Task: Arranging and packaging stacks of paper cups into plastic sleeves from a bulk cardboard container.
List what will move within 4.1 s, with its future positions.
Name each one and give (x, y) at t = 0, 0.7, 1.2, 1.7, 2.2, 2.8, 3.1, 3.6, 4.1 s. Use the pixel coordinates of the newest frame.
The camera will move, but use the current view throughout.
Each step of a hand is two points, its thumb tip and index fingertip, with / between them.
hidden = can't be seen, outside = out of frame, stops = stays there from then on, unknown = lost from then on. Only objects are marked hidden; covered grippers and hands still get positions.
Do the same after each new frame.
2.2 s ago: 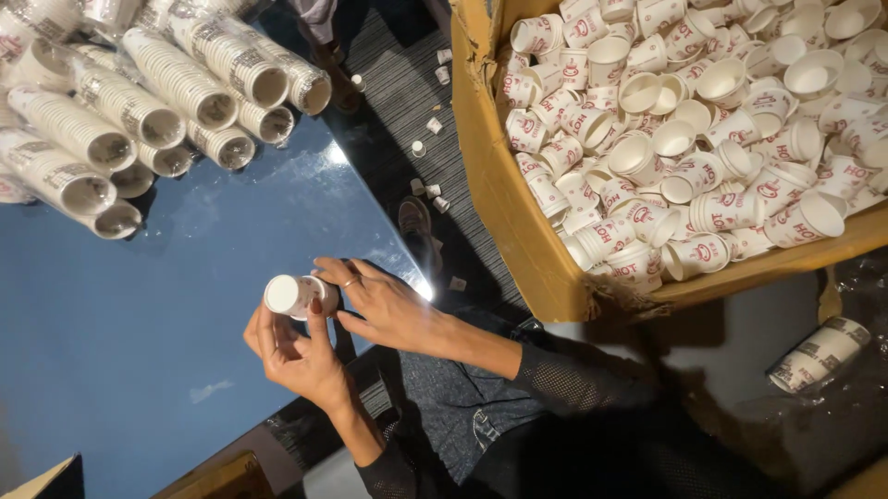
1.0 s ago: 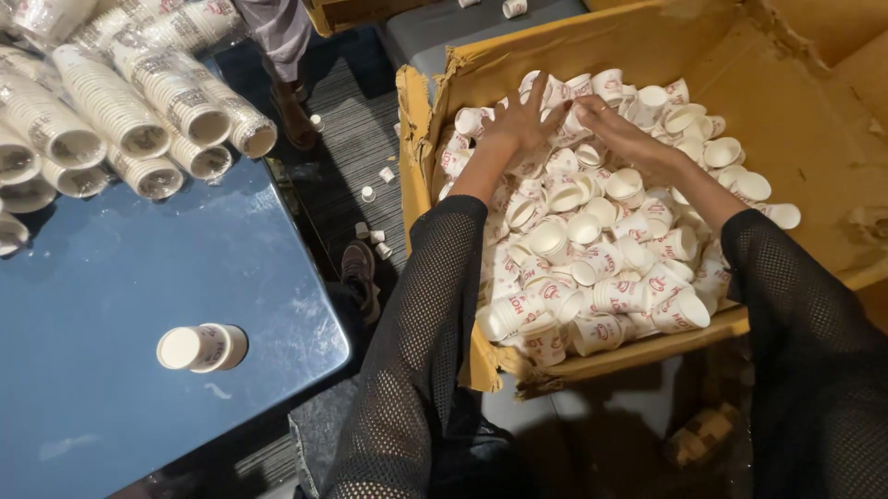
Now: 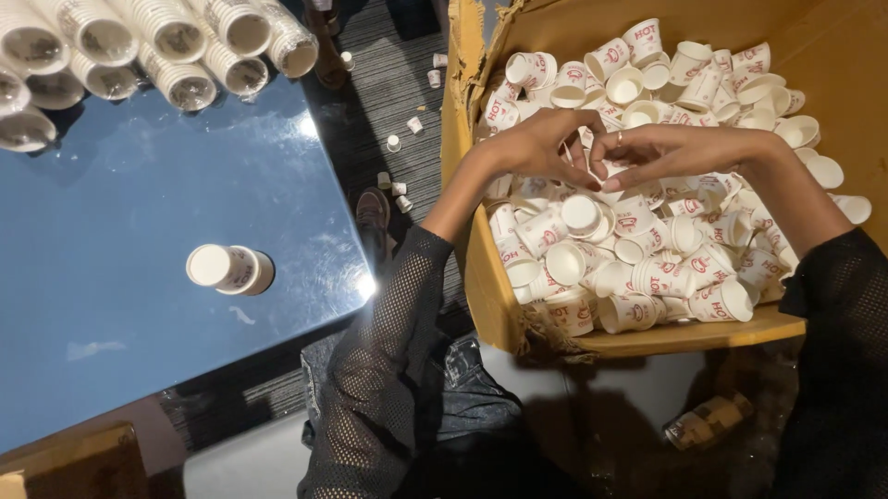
tall stack of paper cups: (230, 269) (230, 269) (230, 269) (230, 269) (229, 299) (217, 300) (197, 297) stops
white paper cup with red print: (586, 216) (590, 200) (246, 287) (154, 305) hidden hidden hidden hidden hidden
white paper cup with red print: hidden (628, 173) (648, 120) (523, 324) (163, 299) hidden hidden hidden hidden
left hand: (596, 195)/(600, 139) (598, 212)/(593, 172) (327, 281)/(247, 250) (215, 294)/(160, 279) (232, 314)/(191, 285) (248, 314)/(208, 292) (138, 365)/(70, 357) (502, 225)/(510, 204) (545, 232)/(563, 158)
right hand: (609, 191)/(604, 188) (633, 175)/(627, 169) (648, 147)/(632, 105) (526, 317)/(526, 285) (164, 324)/(155, 289) (257, 359)/(239, 317) (596, 177)/(600, 158) (551, 208)/(517, 186) (564, 195)/(549, 168)

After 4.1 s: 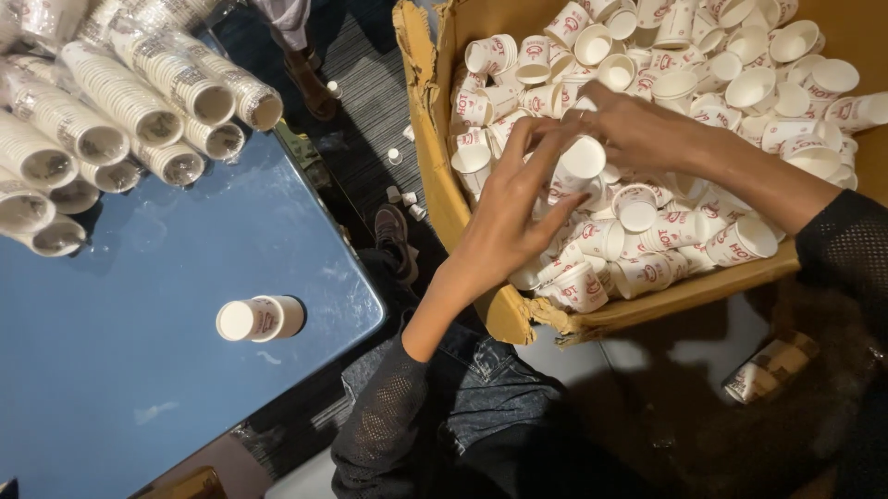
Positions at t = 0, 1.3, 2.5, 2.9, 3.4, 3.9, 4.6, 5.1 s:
tall stack of paper cups: (261, 319) (261, 319) (261, 319) (261, 319) (261, 319) (261, 319) (244, 322) (232, 331)
white paper cup with red print: (579, 166) (251, 322) hidden hidden hidden hidden hidden hidden
white paper cup with red print: (588, 105) (562, 236) hidden hidden hidden hidden hidden hidden
white paper cup with red print: hidden hidden hidden hidden (540, 238) (225, 334) hidden hidden
white paper cup with red print: hidden hidden hidden hidden (591, 114) (544, 181) (214, 339) (224, 329)
left hand: (580, 201)/(585, 121) (280, 326)/(225, 301) (271, 394)/(246, 399) (566, 234)/(565, 228) (538, 274)/(522, 210) (261, 340)/(193, 319) (277, 326)/(228, 307) (286, 328)/(243, 308)
right hand: (591, 158)/(569, 135) (540, 302)/(547, 239) (551, 184)/(546, 156) (544, 194)/(512, 169) (570, 132)/(608, 73) (528, 251)/(537, 191) (234, 367)/(197, 317) (277, 353)/(229, 322)

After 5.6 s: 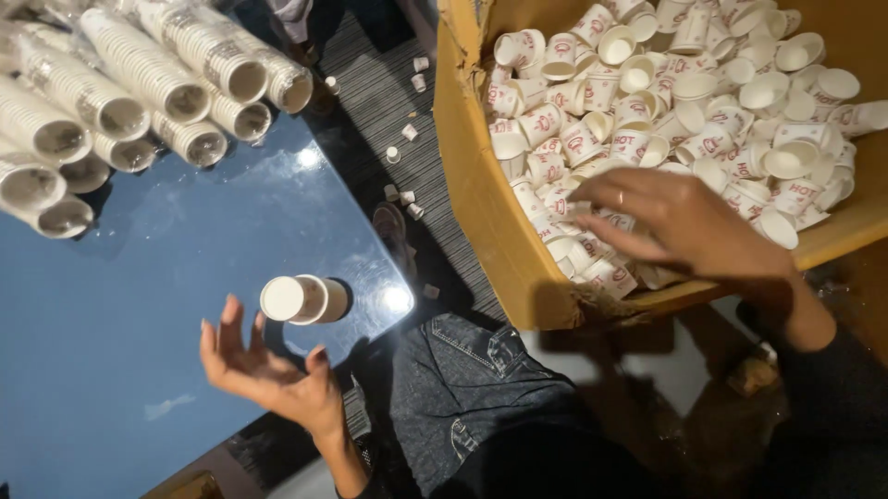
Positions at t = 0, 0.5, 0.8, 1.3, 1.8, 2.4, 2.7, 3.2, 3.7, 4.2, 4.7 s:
short stack of paper cups: hidden hidden hidden (650, 264) (630, 189) (690, 86) (742, 70) (699, 94) (757, 57) (659, 188) (546, 340)
white paper cup with red print: hidden hidden hidden hidden hidden (643, 125) (655, 115) (637, 129) (672, 103) (498, 228) (313, 285)
left hand: (323, 343)/(204, 329) (619, 199)/(628, 173) (593, 229)/(598, 187) (592, 210)/(600, 197) (593, 206)/(598, 192) (655, 152)/(628, 86) (664, 139)/(665, 70) (674, 149)/(652, 77) (671, 141)/(643, 77) (555, 226)/(488, 190) (352, 270)/(303, 254)
right hand: (587, 224)/(578, 200) (596, 267)/(578, 237) (631, 288)/(589, 257) (664, 292)/(620, 257) (629, 210)/(624, 163) (669, 96)/(694, 68) (691, 99)/(728, 43) (661, 118)/(700, 73) (750, 72)/(731, 55) (734, 132)/(742, 109) (529, 389)/(537, 313)

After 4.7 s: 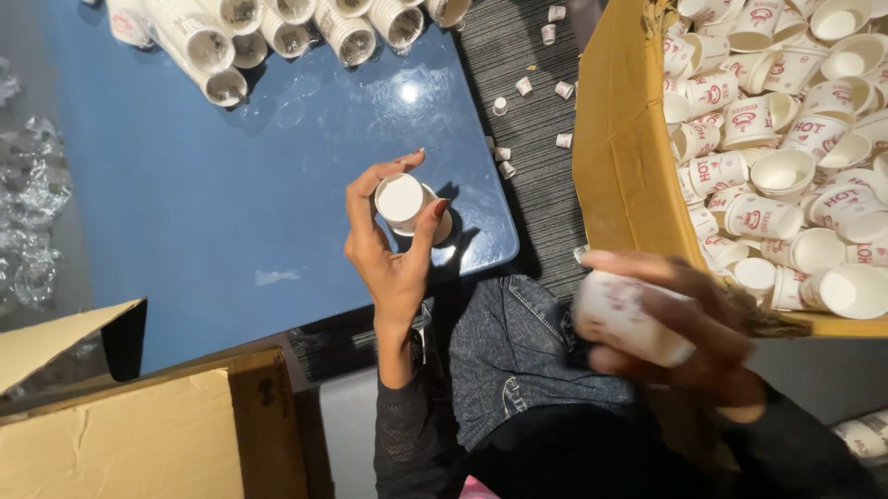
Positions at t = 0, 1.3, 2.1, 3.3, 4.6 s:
tall stack of paper cups: (426, 222) (426, 222) (426, 222) (385, 224) (415, 226)
short stack of paper cups: hidden (733, 128) (832, 47) hidden (417, 189)
left hand: (443, 198)/(403, 169) (408, 314)/(379, 299) (671, 133)/(671, 116) (405, 208)/(345, 193) (438, 221)/(399, 191)
right hand: (595, 362)/(635, 286) (717, 137)/(742, 111) (819, 77)/(873, 17) unknown

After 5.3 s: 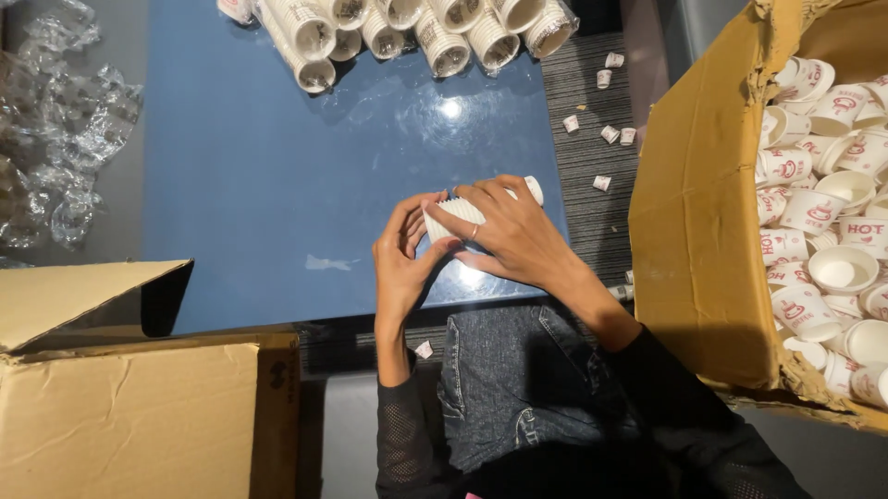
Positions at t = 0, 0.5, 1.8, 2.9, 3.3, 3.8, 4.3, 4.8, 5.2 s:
left hand: (456, 238)/(436, 196) (460, 241)/(436, 200) (438, 231)/(425, 196) (453, 230)/(440, 203) (459, 234)/(441, 205) (436, 230)/(427, 205) (464, 238)/(446, 206) (465, 240)/(434, 200) (457, 238)/(444, 207)
right hand: (461, 249)/(433, 199) (456, 258)/(426, 209) (455, 249)/(438, 202) (463, 250)/(461, 195) (465, 252)/(455, 195) (453, 253)/(451, 199) (462, 257)/(460, 201) stops

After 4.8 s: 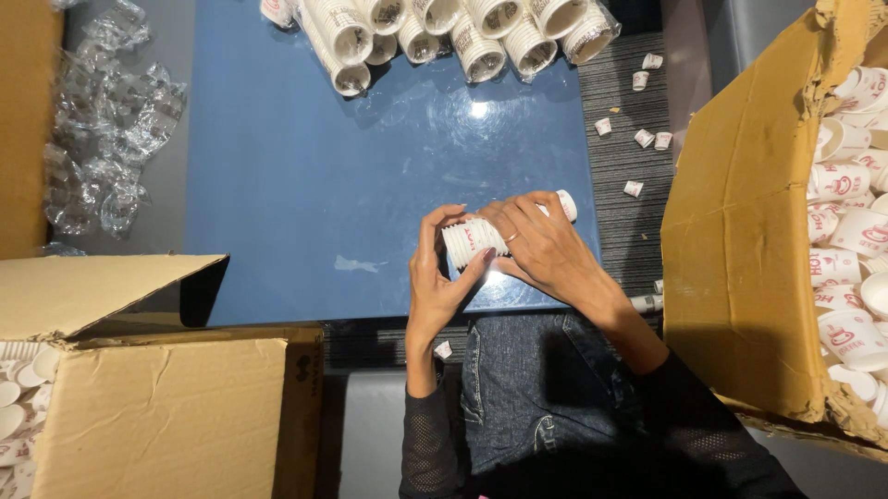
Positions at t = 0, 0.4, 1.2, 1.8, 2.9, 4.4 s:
tall stack of paper cups: (505, 229) (506, 230) (501, 234) (504, 237) (501, 246) (505, 252)
left hand: (488, 251)/(459, 209) (480, 248)/(468, 216) (482, 254)/(465, 223) (502, 257)/(478, 224) (492, 263)/(482, 230) (503, 260)/(484, 228)
right hand: (488, 267)/(483, 212) (485, 272)/(487, 213) (488, 272)/(490, 211) (492, 273)/(489, 200) (515, 264)/(502, 220) (513, 271)/(503, 230)

